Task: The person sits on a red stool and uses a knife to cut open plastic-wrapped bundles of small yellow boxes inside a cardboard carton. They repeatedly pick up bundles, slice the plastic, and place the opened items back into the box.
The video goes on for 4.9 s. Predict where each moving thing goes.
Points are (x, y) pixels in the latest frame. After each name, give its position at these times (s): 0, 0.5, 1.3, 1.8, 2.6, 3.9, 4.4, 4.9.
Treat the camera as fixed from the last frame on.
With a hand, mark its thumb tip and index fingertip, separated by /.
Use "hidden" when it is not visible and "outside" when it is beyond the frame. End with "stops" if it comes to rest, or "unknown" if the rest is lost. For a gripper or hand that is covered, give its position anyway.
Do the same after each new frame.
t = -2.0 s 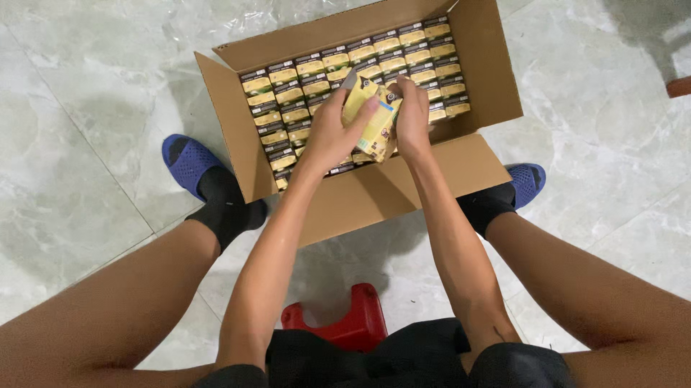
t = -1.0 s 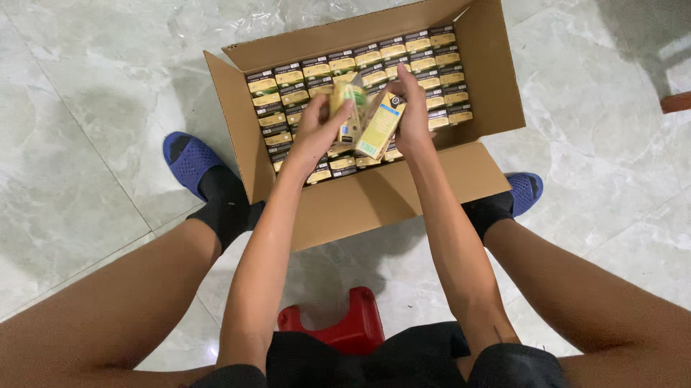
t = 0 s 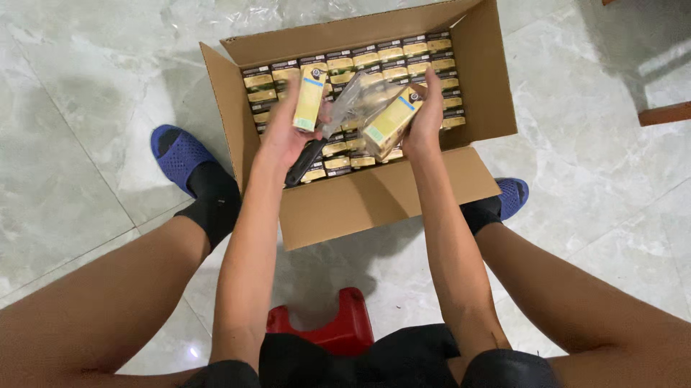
black-handled knife: (326, 127) (326, 127) (326, 127) (326, 127) (326, 127) (349, 96) (323, 124) (392, 114)
small yellow drink carton: (310, 98) (325, 107) (356, 118) (400, 126) (410, 149) (421, 148) (404, 144) hidden
small yellow drink carton: (392, 119) (407, 37) (370, 88) (376, 99) stops
small yellow drink carton: (393, 142) (409, 66) (395, 102) (401, 95) stops
clear plastic wrap: (369, 108) (385, 44) (387, 68) (404, 85) stops
left hand: (290, 82)/(322, 94) (339, 121)/(330, 103) (365, 142)/(351, 101) (404, 148)/(388, 106) (378, 154)/(381, 149) (357, 113)/(345, 114) (315, 154)/(299, 139) (385, 131)/(375, 126)
right hand: (435, 73)/(414, 80) (470, 2)/(438, 29) (410, 48)/(394, 56) (397, 141)/(411, 123) (421, 146)/(435, 139) (404, 154)/(411, 148) (401, 149)/(413, 144) (395, 119)/(373, 131)

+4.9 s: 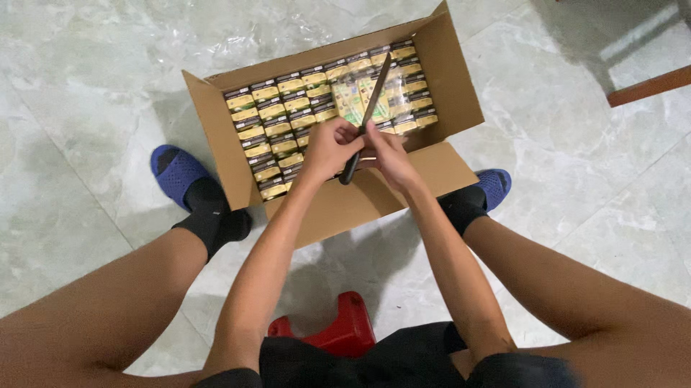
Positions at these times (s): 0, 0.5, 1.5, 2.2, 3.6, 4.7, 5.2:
black-handled knife: (366, 119) (403, 114) (394, 124) (386, 136) (380, 142) (375, 126) (376, 135)
left hand: (365, 137)/(355, 134) (347, 113)/(342, 110) (375, 146)/(347, 85) (361, 140)/(341, 90) (355, 134)/(337, 87) (351, 140)/(336, 89) (355, 136)/(333, 90)
right hand: (373, 125)/(355, 139) (408, 125)/(395, 140) (407, 155)/(412, 153) (402, 164)/(411, 160) (387, 166)/(393, 157) (371, 134)/(368, 143) (384, 133)/(381, 161)

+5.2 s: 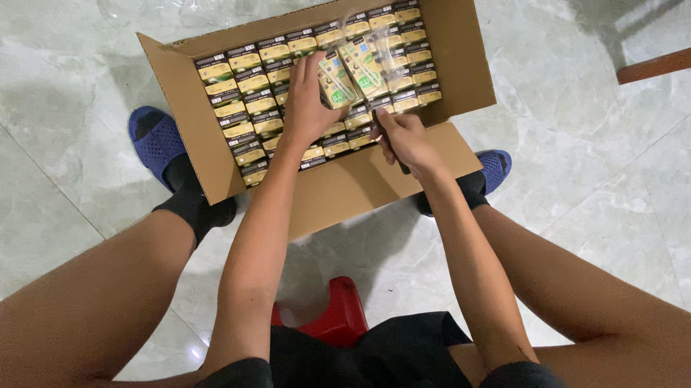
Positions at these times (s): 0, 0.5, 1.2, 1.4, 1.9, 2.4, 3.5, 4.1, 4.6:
black-handled knife: (371, 110) (387, 108) (379, 97) (380, 94) (367, 96) (364, 95) (393, 57) (347, 63) (273, 74)
small yellow drink carton: (336, 81) (337, 80) (339, 77) (341, 77) (340, 82) (339, 81) (337, 80) (272, 79) (342, 89)
small yellow drink carton: (365, 68) (365, 68) (365, 68) (365, 68) (365, 68) (365, 68) (363, 65) (267, 26) (375, 79)
clear plastic wrap: (369, 56) (370, 54) (370, 51) (371, 51) (370, 58) (371, 57) (358, 54) (267, 29) (387, 69)
left hand: (347, 108)/(323, 54) (349, 107)/(324, 52) (352, 104)/(326, 50) (352, 106)/(328, 52) (354, 106)/(326, 54) (350, 109)/(324, 53) (349, 105)/(322, 54) (310, 79)/(246, 64) (344, 124)/(345, 50)
right hand: (380, 106)/(375, 138) (398, 134)/(414, 132) (401, 116)/(406, 119) (408, 114)/(406, 115) (371, 113)/(385, 123) (368, 116)/(377, 130) (390, 88)/(407, 92) (360, 90)/(363, 71) (416, 42)/(381, 48)

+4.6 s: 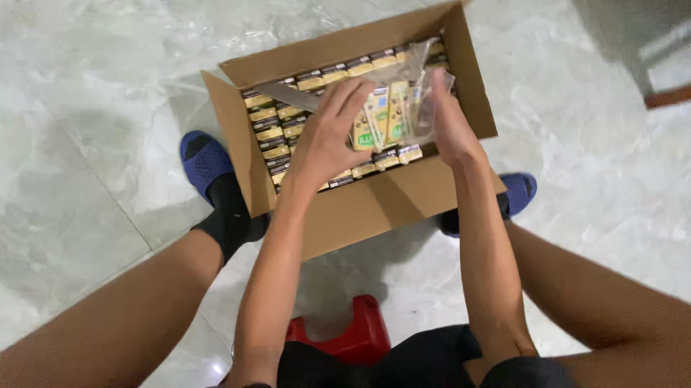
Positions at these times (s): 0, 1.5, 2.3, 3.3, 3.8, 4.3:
small yellow drink carton: (370, 119) (375, 141) (380, 135) (370, 145) (365, 134) (375, 146)
small yellow drink carton: (403, 112) (406, 143) (412, 143) (409, 151) (405, 147) (421, 158)
clear plastic wrap: (412, 99) (409, 121) (401, 125) (405, 110) (375, 100) (397, 124)
left hand: (371, 150)/(374, 84) (374, 101)/(367, 116) (377, 104)/(376, 111) (377, 128)/(378, 126) (350, 100)/(361, 116) (355, 99)/(385, 121)
right hand: (439, 74)/(406, 80) (418, 107)/(405, 118) (450, 110)/(408, 108) (442, 110)/(395, 121) (440, 105)/(395, 126) (438, 105)/(417, 136)

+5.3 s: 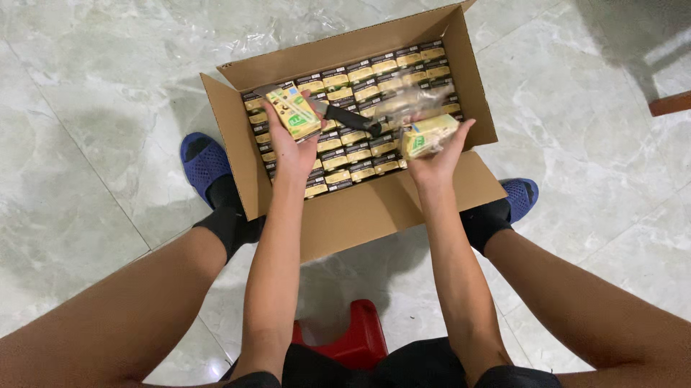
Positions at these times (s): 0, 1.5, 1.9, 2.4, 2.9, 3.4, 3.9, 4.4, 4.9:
small yellow drink carton: (294, 112) (432, 153) (424, 160) (421, 161) (435, 151) stops
small yellow drink carton: (430, 137) (306, 133) (306, 133) (306, 133) (307, 126) (361, 133) (392, 137) (387, 137) (372, 139)
clear plastic wrap: (416, 111) (299, 120) (299, 120) (299, 120) (296, 109) (361, 97) (383, 99) (384, 115) (359, 125)
left hand: (263, 99)/(306, 87) (421, 163)/(428, 135) (400, 141)/(394, 130) (391, 142)/(387, 136) (359, 123)/(346, 109) (349, 119)/(347, 120) (372, 122)/(370, 101) (373, 119)/(372, 119) (355, 105)/(353, 108)
right hand: (477, 116)/(437, 105) (453, 143)/(443, 140) (417, 149)/(425, 163) (425, 146)/(425, 158) (433, 140)/(437, 142) (364, 132)/(361, 133) (381, 125)/(383, 119) (371, 150)/(390, 136) (363, 158)/(376, 132)

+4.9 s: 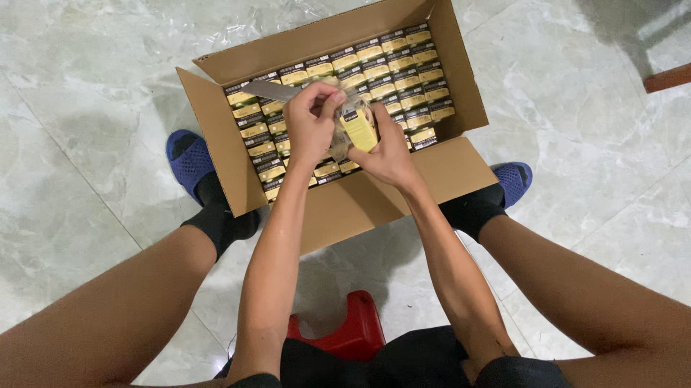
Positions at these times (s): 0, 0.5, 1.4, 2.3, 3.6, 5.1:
small yellow drink carton: (358, 127) (369, 117) (358, 115) (384, 97) (431, 130) (445, 130)
clear plastic wrap: (345, 113) (351, 115) (367, 82) (323, 84) (326, 144) (275, 148)
left hand: (341, 93)/(340, 96) (351, 93)/(351, 94) (333, 82)/(333, 89) (304, 74)/(305, 69) (430, 134)/(421, 112) (324, 127)/(325, 124)
right hand: (352, 148)/(364, 120) (347, 132)/(364, 104) (354, 125)/(369, 102) (408, 104)/(412, 93) (388, 160)/(395, 156) (379, 142)/(385, 147)

